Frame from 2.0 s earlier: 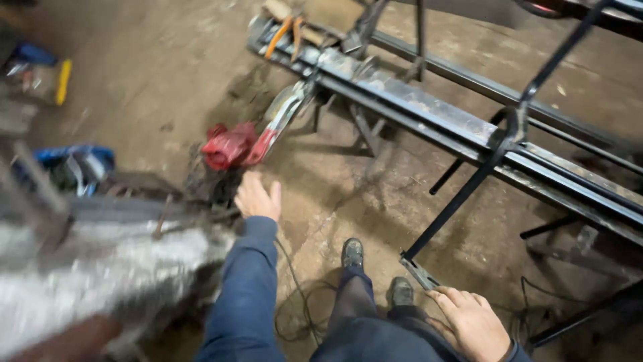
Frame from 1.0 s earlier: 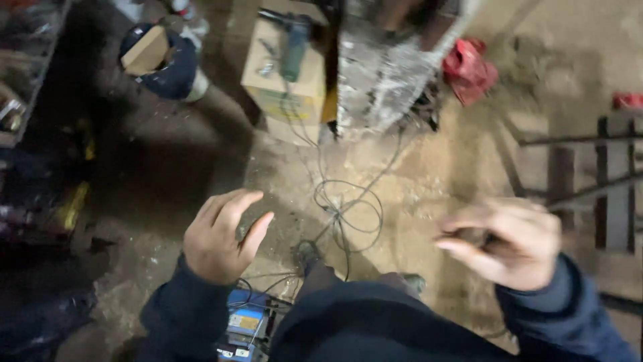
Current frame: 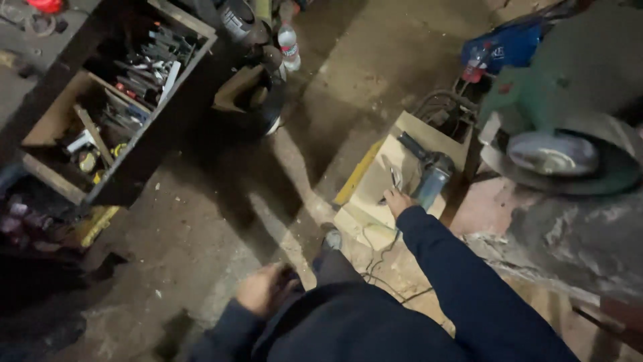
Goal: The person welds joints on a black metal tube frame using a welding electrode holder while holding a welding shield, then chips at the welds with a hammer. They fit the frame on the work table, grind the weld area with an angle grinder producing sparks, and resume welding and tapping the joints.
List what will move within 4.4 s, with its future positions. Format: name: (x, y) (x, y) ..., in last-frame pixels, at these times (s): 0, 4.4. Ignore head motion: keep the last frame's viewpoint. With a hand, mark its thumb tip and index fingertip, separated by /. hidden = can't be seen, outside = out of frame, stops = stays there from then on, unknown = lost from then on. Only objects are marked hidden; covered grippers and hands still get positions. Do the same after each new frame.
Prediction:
angle grinder: (433, 179) (406, 174)
right hand: (389, 197)/(389, 194) (389, 182)/(412, 183)

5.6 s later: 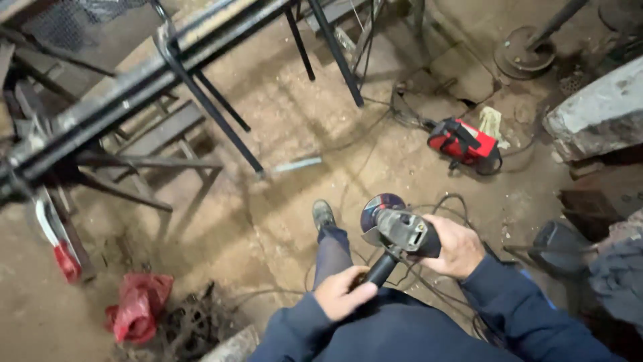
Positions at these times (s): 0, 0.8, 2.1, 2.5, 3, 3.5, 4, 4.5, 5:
angle grinder: (404, 231) (384, 34) outside outside stops
left hand: (369, 291)/(369, 277) (399, 90)/(393, 82) outside outside outside stops
right hand: (416, 260)/(422, 220) (406, 52)/outside outside outside outside outside outside outside outside

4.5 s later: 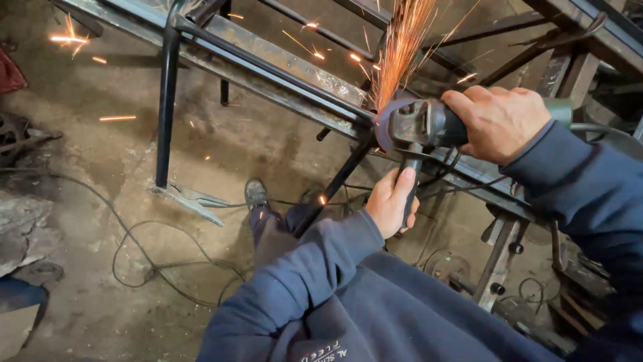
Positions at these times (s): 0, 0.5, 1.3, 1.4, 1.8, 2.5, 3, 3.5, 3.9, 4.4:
angle grinder: (442, 124) (442, 126) (440, 130) (440, 130) (444, 126) (440, 113) (437, 121) (433, 140) (433, 194) (350, 258)
left hand: (410, 171)/(417, 188) (410, 170)/(419, 187) (405, 174)/(420, 192) (405, 174)/(420, 193) (410, 171)/(423, 191) (408, 159)/(424, 179) (407, 169)/(418, 188) (397, 185)/(407, 202) (401, 256)/(402, 235) (316, 305)/(312, 290)
right hand: (461, 145)/(449, 97) (462, 144)/(449, 98) (462, 152)/(452, 106) (462, 151)/(450, 106) (467, 154)/(455, 102) (467, 134)/(453, 89) (466, 148)/(457, 98) (454, 163)/(447, 121) (442, 227)/(457, 179) (362, 290)/(361, 256)

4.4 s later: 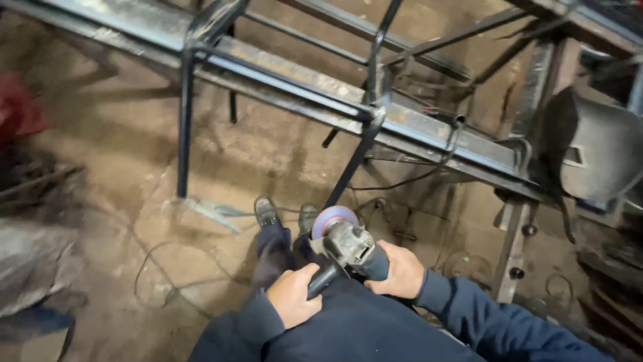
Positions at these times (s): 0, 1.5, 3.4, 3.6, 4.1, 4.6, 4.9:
angle grinder: (356, 249) outside outside outside outside outside hidden
left hand: (322, 294)/(318, 281) outside outside outside outside outside outside
right hand: (369, 284)/(368, 250) outside unknown

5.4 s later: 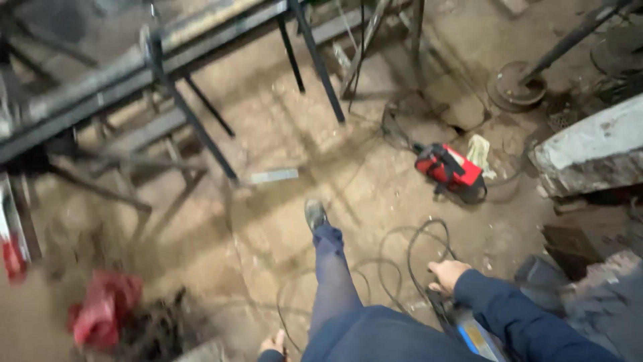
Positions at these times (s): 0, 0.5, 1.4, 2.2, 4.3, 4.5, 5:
red and black electrode holder: hidden outside outside (341, 46) hidden (387, 62) (392, 72)
handheld welding shield: hidden outside outside outside outside outside (331, 61)
left hand: (286, 324)/(280, 332) (294, 209)/(294, 223) (349, 36)/(349, 45) (354, 33)/(322, 25) unknown
right hand: (431, 286)/(431, 270) (394, 57)/(404, 54) outside outside outside outside outside

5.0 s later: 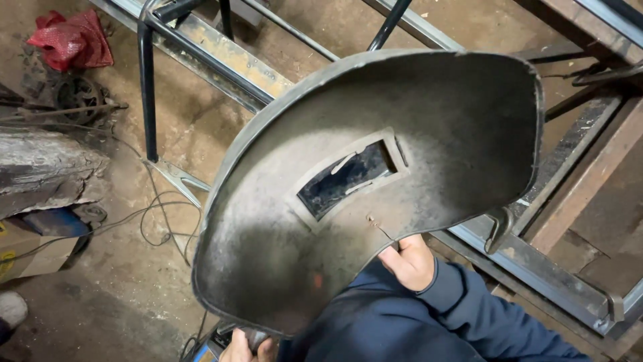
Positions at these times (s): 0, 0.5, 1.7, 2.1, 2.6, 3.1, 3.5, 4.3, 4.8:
red and black electrode holder: (255, 340) (246, 315) (275, 316) (272, 322) (271, 331) (276, 324) (281, 318) (279, 322) (277, 323)
handheld welding shield: (362, 176) hidden (406, 146) (390, 163) (465, 121) (493, 109) (465, 123) (385, 162) (443, 119)
left hand: (266, 339)/(251, 317) (264, 332)/(255, 322) (282, 331)/(268, 318) (281, 328)/(268, 317) (275, 340)/(265, 324) (280, 339)/(268, 326) (287, 331)/(274, 321) (286, 327)/(274, 318) (284, 334)/(273, 317)
right hand: (379, 247)/(373, 234) (404, 219)/(397, 228) (392, 238)/(390, 245) (390, 248)/(385, 246) (407, 225)/(403, 239) (427, 207)/(409, 216) (409, 224)/(394, 228) (391, 246)/(387, 245) (403, 226)/(401, 238)

